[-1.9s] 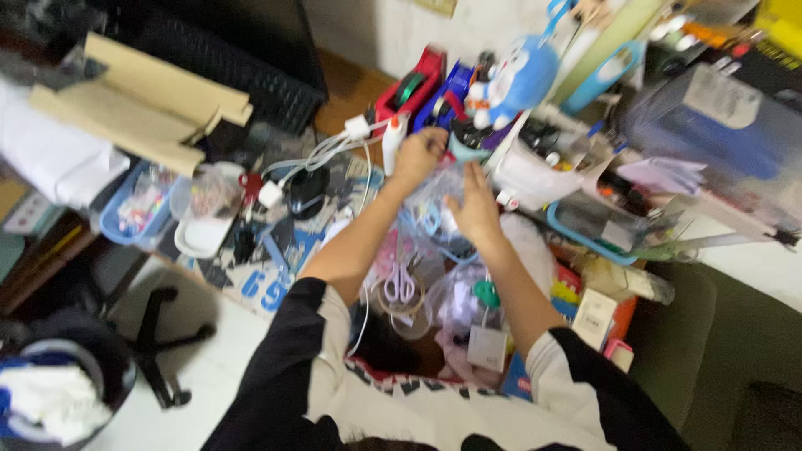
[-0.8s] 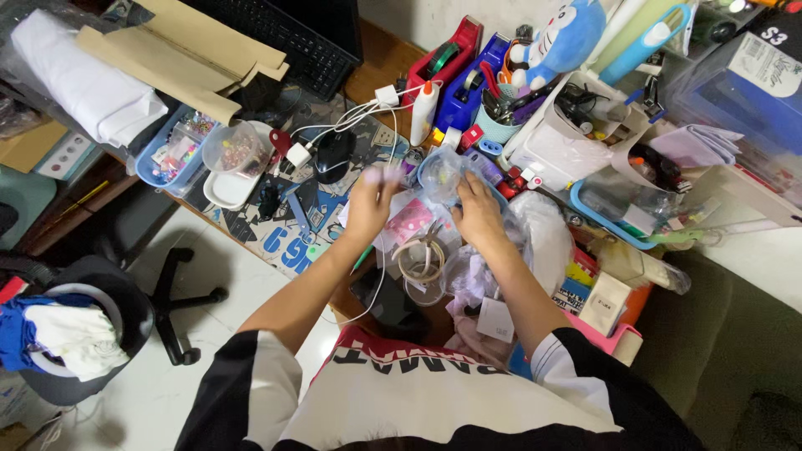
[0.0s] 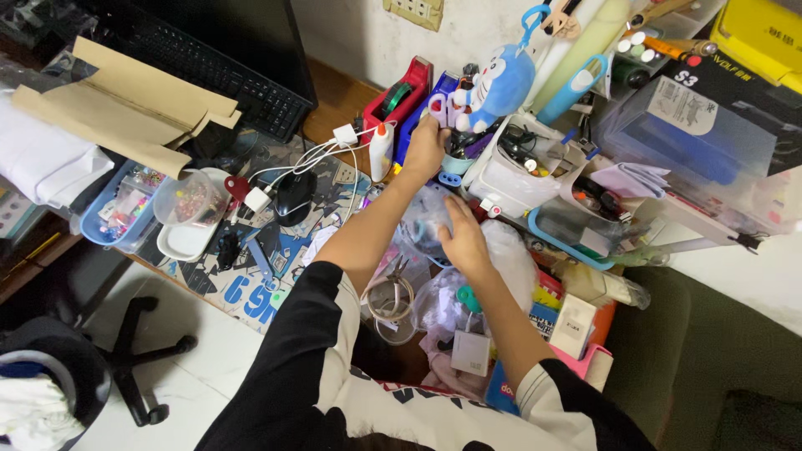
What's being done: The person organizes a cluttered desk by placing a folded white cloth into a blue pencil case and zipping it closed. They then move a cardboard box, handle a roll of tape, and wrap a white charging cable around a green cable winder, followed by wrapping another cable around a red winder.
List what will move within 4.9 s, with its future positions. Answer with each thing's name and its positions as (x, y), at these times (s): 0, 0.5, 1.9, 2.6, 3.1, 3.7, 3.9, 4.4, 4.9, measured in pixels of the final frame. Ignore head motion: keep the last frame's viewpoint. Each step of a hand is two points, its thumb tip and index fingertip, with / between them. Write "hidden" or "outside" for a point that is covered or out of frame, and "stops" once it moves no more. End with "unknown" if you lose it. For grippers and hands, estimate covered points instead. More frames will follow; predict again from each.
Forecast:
pale pink-handled snips: hidden hidden hidden (475, 253) (537, 276) (687, 226) (665, 217) (637, 177) hidden
left hand: (446, 132)/(441, 125) (413, 161)/(414, 154) (363, 284)/(356, 285) (455, 275)/(458, 273) (519, 286)/(525, 299) (478, 285)/(485, 268) (464, 284)/(472, 268) (451, 288)/(459, 273) (437, 290)/(444, 273)
right hand: (442, 227)/(449, 196) (446, 216)/(451, 190) (405, 294)/(411, 280) (467, 270)/(481, 240) (511, 328)/(554, 274) (679, 223)/(725, 216) (622, 238)/(697, 215) (605, 217)/(663, 145) (573, 221)/(614, 150)

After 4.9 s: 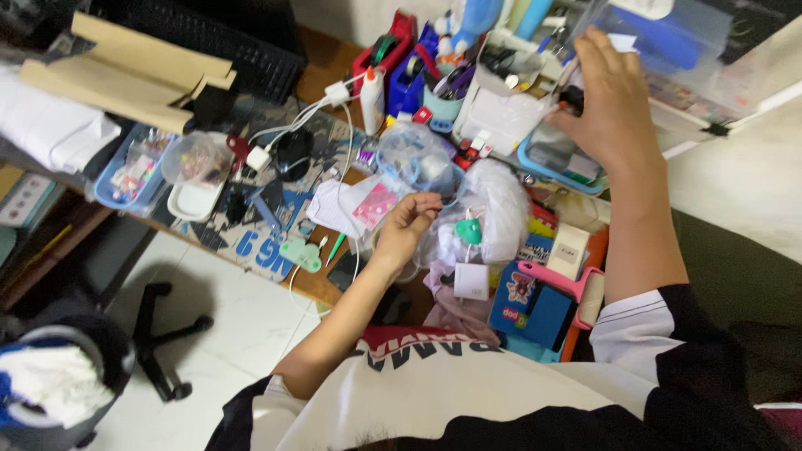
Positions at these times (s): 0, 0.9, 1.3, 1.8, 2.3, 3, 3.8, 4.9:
beige masking tape roll: (385, 241) (384, 237) (262, 242) (237, 246) stops
green pen: (335, 248) (335, 248) (335, 248) (335, 248) (329, 266) (341, 191) outside hidden
left hand: (431, 215)/(436, 199) (372, 258)/(374, 250) (274, 259)/(272, 254) (281, 273)/(267, 262) (317, 276)/(316, 259) (360, 198)/(372, 197) (538, 30)/outside (368, 179)/(375, 151)
right hand: (551, 122)/(580, 38) (413, 266)/(408, 262) (405, 285)/(379, 256) (399, 281)/(381, 242) (335, 251)/(336, 248) (374, 208)/(370, 180) outside (593, 21)/(610, 8)

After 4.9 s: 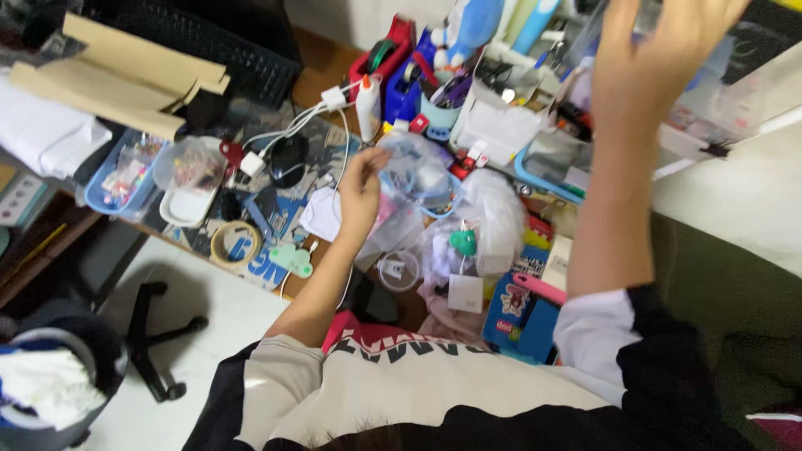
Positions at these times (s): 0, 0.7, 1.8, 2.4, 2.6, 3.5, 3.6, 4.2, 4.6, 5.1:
beige masking tape roll: (234, 244) (234, 244) (234, 244) (234, 244) (234, 244) (234, 244) (234, 244) (251, 248) (277, 250) (273, 241)
clear plastic bag of supplies: (416, 168) (418, 140) (281, 182) (335, 187) (327, 191) stops
blue tray of colorful beads: (424, 189) (424, 189) (418, 170) (418, 168) (402, 170) (255, 284) (226, 300) (191, 282) (231, 256) (251, 224)
flat blue-gray strip: (258, 218) (258, 218) (258, 218) (258, 218) (258, 218) (258, 218) (258, 218) (258, 218) (258, 218) (270, 232)
left hand: (373, 182)/(381, 154) (371, 232)/(370, 213) (271, 194)/(266, 179) (347, 211)/(339, 178) (356, 236)/(331, 192) (224, 321)/(227, 311) (202, 340)/(203, 331) (181, 322)/(180, 320) (215, 292)/(215, 289) (247, 259)/(233, 262)
right hand: (610, 31)/(628, 19) (440, 145)/(440, 136) (433, 211)/(434, 203) (426, 213)/(431, 207) (414, 218)/(420, 209) (319, 268)/(308, 263) (306, 264)/(295, 264) (284, 255)/(275, 251) (311, 247)/(290, 227) (326, 241)/(326, 213)

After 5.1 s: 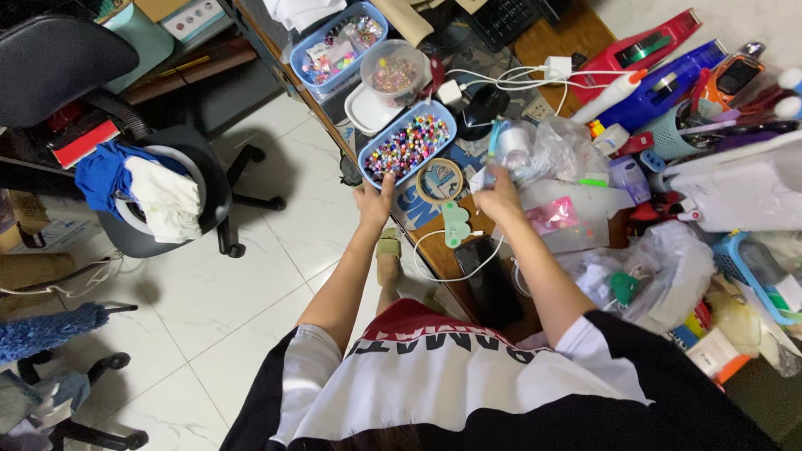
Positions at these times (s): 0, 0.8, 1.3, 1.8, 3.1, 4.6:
clear plastic bag of supplies: (545, 152) (545, 152) (545, 152) (545, 152) (522, 144) (418, 135)
flat blue-gray strip: (456, 173) (476, 205) (449, 180) (420, 154) (420, 154) hidden
green cable winder: (455, 224) (455, 224) (455, 224) (464, 218) hidden (522, 278)
white charging cable with plug: (561, 100) (561, 100) (561, 100) (561, 100) (561, 100) (623, 286)
left hand: (391, 176)/(371, 171) (420, 202)/(402, 171) (419, 167)/(417, 165) (451, 227)/(453, 207) (495, 167)/(491, 151) (536, 333)/(544, 314)
right hand: (477, 199)/(488, 171) (479, 224)/(470, 208) (508, 232)/(508, 219) (506, 252)/(507, 242) (521, 171)/(519, 160) (643, 294)/(650, 274)

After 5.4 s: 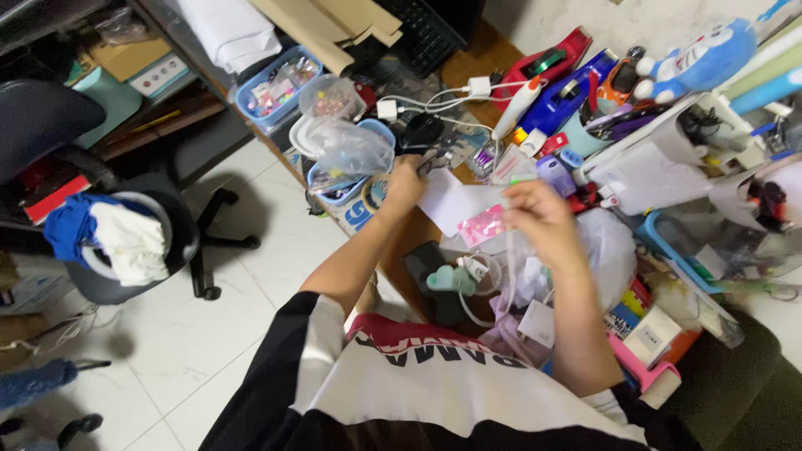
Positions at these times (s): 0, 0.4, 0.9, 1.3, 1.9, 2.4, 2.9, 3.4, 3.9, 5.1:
clear plastic bag of supplies: (348, 153) (348, 153) (344, 156) (330, 148) (333, 153) stops
white charging cable with plug: (510, 232) (482, 131) (481, 131) (486, 132) (486, 132) (457, 118) (453, 146) (432, 134) (447, 156) (449, 176)
left hand: (423, 174)/(423, 158) (414, 201)/(418, 190) (368, 207)/(373, 181) (360, 193)/(340, 153) (354, 189)/(350, 164) (419, 169)/(423, 151) (421, 163)/(410, 130) (434, 143)/(433, 132) (431, 192)/(436, 207) (419, 216)/(407, 198)
right hand: (509, 213)/(507, 193) (465, 161)/(465, 163) (447, 152)/(448, 149) (413, 150)/(409, 144) (428, 142)/(423, 135) (462, 133)/(462, 131) (442, 141)/(438, 139) (451, 139)/(437, 125) (474, 163)/(464, 138) (471, 294)/(474, 277)

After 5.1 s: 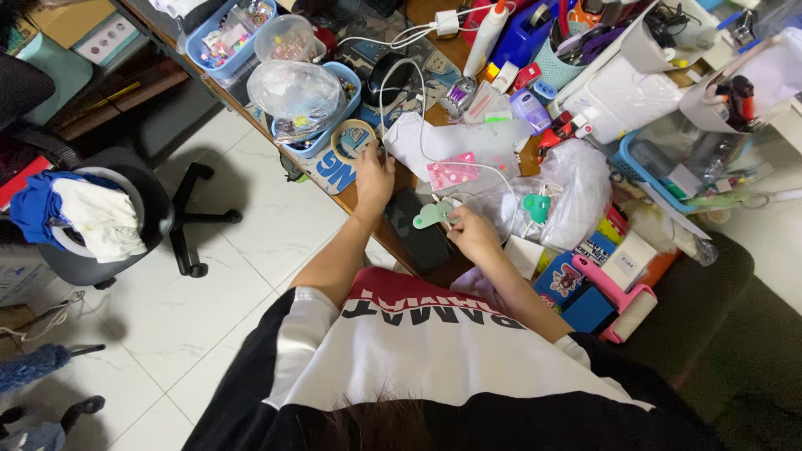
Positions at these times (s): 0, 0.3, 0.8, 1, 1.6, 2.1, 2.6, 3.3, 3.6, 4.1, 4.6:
green cable winder: (434, 214) (434, 213) (447, 222) (444, 224) (450, 240) (495, 171) (478, 201) (448, 240) (443, 221) (449, 232) (452, 224)
white charging cable with plug: (420, 113) (420, 114) (422, 129) (422, 136) (430, 180) (423, 155) (452, 217) (468, 225) (469, 207) (468, 203) (489, 178)
left hand: (393, 158)/(379, 140) (436, 183)/(445, 162) (429, 228)/(434, 211) (428, 227)/(426, 211) (425, 203)/(438, 161) (482, 240)/(490, 225) (443, 223)/(449, 201) (466, 224)/(472, 203) (451, 203)/(452, 189) (457, 202)/(451, 190) (435, 188)/(456, 173)
right hand: (451, 233)/(453, 216) (464, 223)/(459, 207) (485, 199)/(475, 195) (452, 234)/(441, 208) (463, 267)/(447, 244) (483, 192)/(489, 160) (469, 218)/(459, 200) (463, 253)/(449, 246) (476, 209)/(458, 205) (468, 244)/(455, 231) (479, 204)/(476, 194)

